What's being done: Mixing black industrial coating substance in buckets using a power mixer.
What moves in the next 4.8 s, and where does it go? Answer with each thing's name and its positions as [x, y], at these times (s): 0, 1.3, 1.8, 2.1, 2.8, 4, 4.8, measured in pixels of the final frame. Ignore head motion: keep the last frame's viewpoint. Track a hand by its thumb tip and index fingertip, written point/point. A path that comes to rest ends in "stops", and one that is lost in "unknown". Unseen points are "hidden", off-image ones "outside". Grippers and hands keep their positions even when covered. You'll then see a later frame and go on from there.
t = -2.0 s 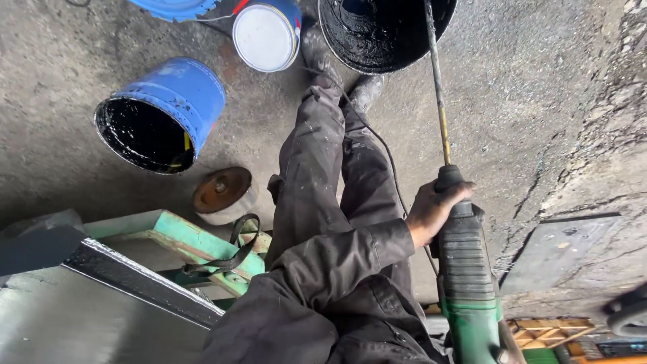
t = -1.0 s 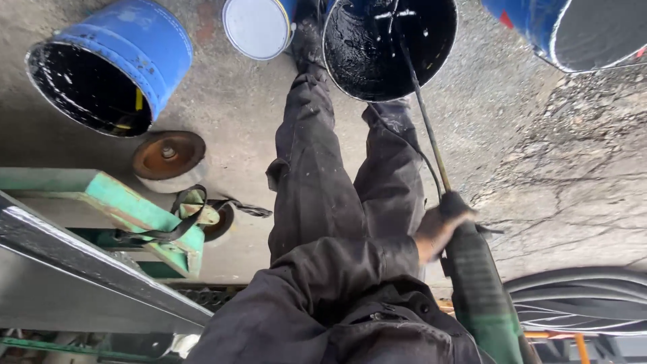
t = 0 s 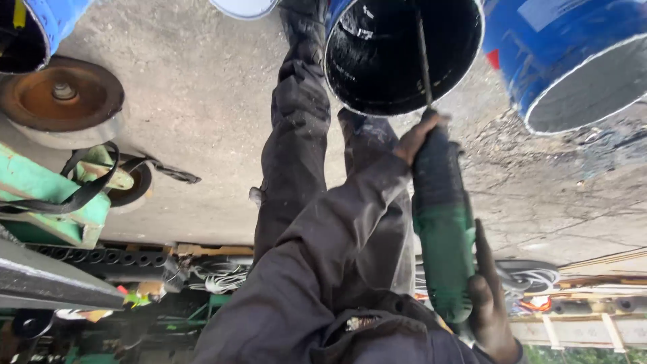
green and black power mixer: [440, 192] [398, 193] [392, 196] [432, 194] [388, 198] [437, 172] [399, 199]
left hand: [435, 114]/[447, 123] [394, 110]/[404, 120] [387, 121]/[400, 128] [432, 118]/[441, 121] [384, 134]/[396, 131] [428, 92]/[434, 86] [395, 126]/[405, 127]
right hand: [482, 278]/[480, 218] [446, 275]/[444, 217] [431, 273]/[434, 219] [476, 274]/[480, 234] [430, 270]/[435, 223] [489, 268]/[467, 213] [458, 272]/[450, 226]

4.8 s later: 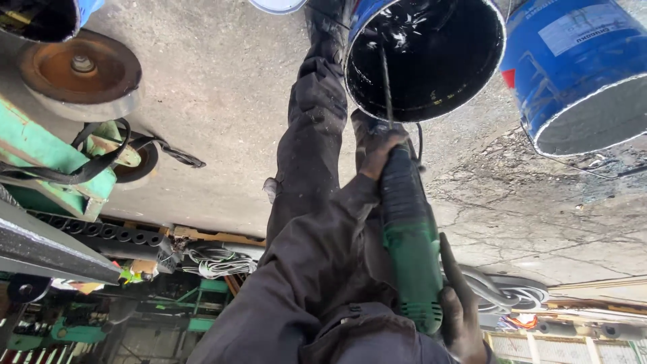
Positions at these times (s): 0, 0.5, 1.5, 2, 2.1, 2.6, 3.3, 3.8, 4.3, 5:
green and black power mixer: [404, 207] [402, 206] [409, 215] [419, 213] [437, 203] [442, 209] [486, 210] [478, 206] [475, 208] [457, 221]
left hand: [406, 134]/[416, 135] [407, 130]/[415, 132] [403, 137]/[411, 140] [424, 141]/[427, 151] [443, 117]/[444, 137] [446, 117]/[448, 146] [487, 117]/[478, 131] [480, 118]/[472, 131] [479, 119]/[476, 129] [463, 147]/[460, 159]
right hand: [457, 288]/[453, 240] [458, 286]/[452, 240] [469, 299]/[458, 247] [472, 298]/[464, 251] [486, 298]/[477, 246] [480, 301]/[485, 246] [537, 315]/[523, 259] [533, 311]/[514, 257] [527, 310]/[516, 259] [496, 307]/[490, 265]

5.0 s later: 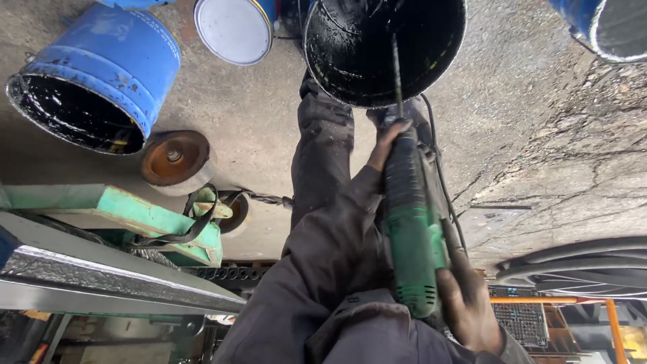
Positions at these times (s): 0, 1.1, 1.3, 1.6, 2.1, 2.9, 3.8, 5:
green and black power mixer: [406, 194] [374, 194] [383, 169] [382, 191] [373, 187] [396, 151] [354, 173] [389, 177]
left hand: [400, 122]/[410, 133] [367, 122]/[382, 126] [370, 83]/[385, 91] [379, 120]/[393, 126] [370, 120]/[383, 127] [386, 72]/[401, 75] [347, 97]/[368, 96] [397, 102]/[415, 104]
right hand: [442, 270]/[447, 230] [408, 259]/[416, 216] [418, 245]/[420, 201] [405, 249]/[413, 211] [385, 242]/[398, 207] [411, 228]/[412, 190] [376, 241]/[388, 198] [380, 252]/[381, 219]

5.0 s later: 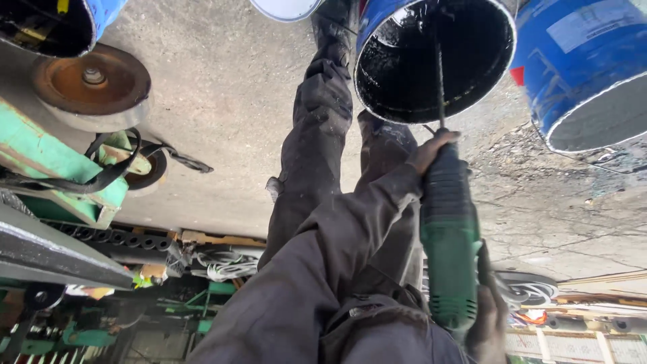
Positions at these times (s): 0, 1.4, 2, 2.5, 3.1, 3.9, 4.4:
green and black power mixer: [447, 207] [475, 192] [442, 202] [444, 206] [432, 211] [497, 244] [494, 287]
left hand: [452, 129]/[461, 135] [467, 122]/[480, 116] [442, 124]/[449, 128] [443, 132]/[454, 129] [441, 124]/[448, 134] [505, 163]/[501, 166] [492, 206]/[494, 201]
right hand: [474, 301]/[486, 266] [491, 287]/[485, 246] [483, 296]/[494, 252] [502, 295]/[495, 247] [495, 308]/[484, 256] [561, 349]/[536, 293] outside/[532, 326]

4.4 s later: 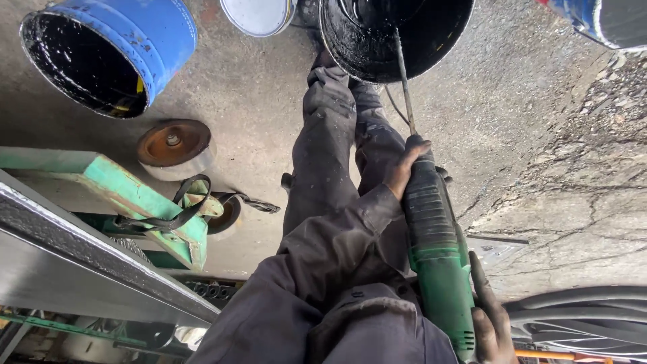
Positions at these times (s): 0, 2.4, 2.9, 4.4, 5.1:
green and black power mixer: [431, 222] [315, 218] outside outside outside
stained blue bucket with yellow-handled brush: [107, 53] [107, 53] [107, 53] [107, 53] [86, 61]
left hand: [418, 145]/[431, 144] [302, 166]/[312, 146] outside [137, 131]/[140, 130] [38, 106]/[39, 101]
right hand: [483, 305]/[476, 254] [318, 299]/[335, 243] outside outside [1, 4]/outside

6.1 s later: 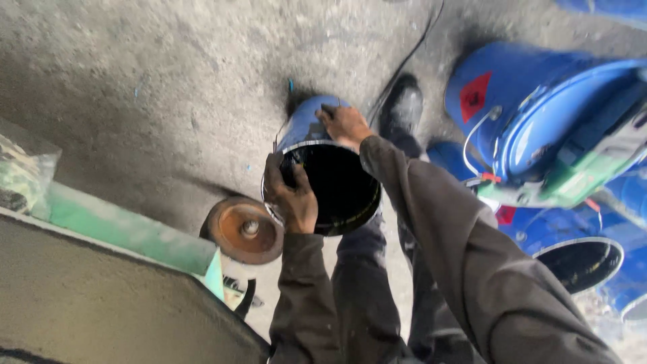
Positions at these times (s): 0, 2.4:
stained blue bucket with yellow-handled brush: [323, 167] [345, 91]
left hand: [294, 163]/[274, 153] [438, 255]/[435, 250]
right hand: [316, 111]/[323, 104] [588, 114]/[543, 110]

